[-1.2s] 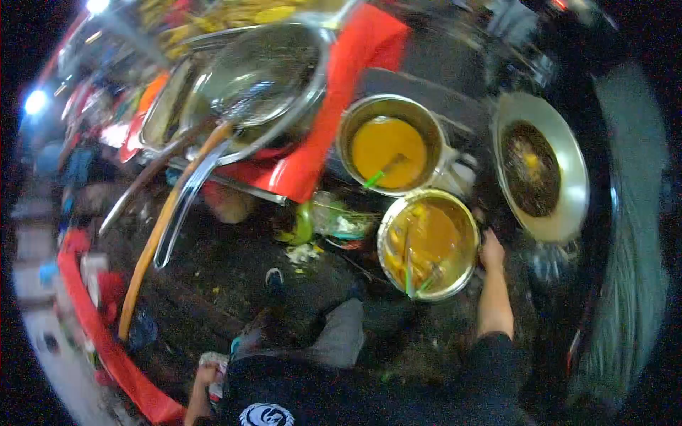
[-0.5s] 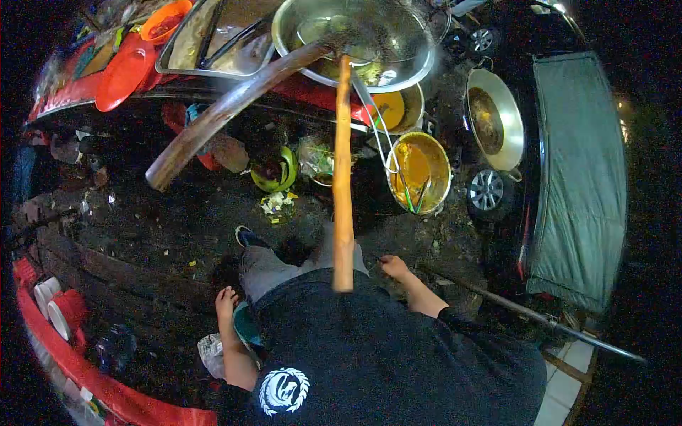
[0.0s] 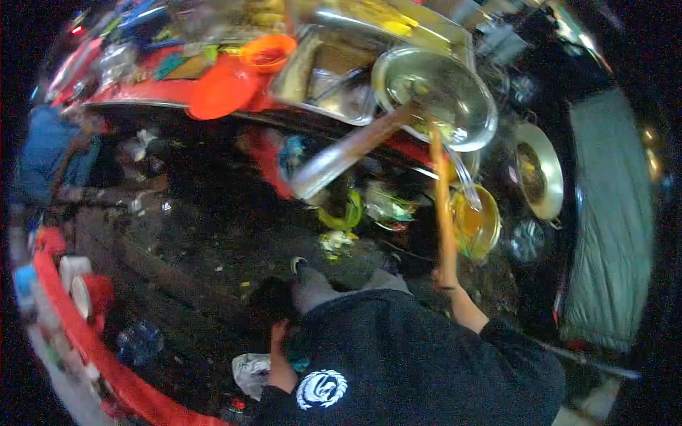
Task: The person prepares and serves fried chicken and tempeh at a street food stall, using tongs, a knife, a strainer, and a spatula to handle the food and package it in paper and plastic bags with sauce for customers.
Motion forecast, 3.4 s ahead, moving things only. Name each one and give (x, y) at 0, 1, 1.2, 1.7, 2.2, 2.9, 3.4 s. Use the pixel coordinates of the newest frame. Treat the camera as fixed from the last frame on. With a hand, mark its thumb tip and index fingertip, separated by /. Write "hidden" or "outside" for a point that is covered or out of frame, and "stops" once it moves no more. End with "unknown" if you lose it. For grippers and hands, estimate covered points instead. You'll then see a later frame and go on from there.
left hand: (287, 319)/(289, 322) (194, 260)/(199, 261) (157, 189)/(160, 192) unknown
right hand: (434, 272)/(432, 272) (315, 211)/(316, 212) (312, 213)/(313, 215) (160, 45)/(164, 40) unknown

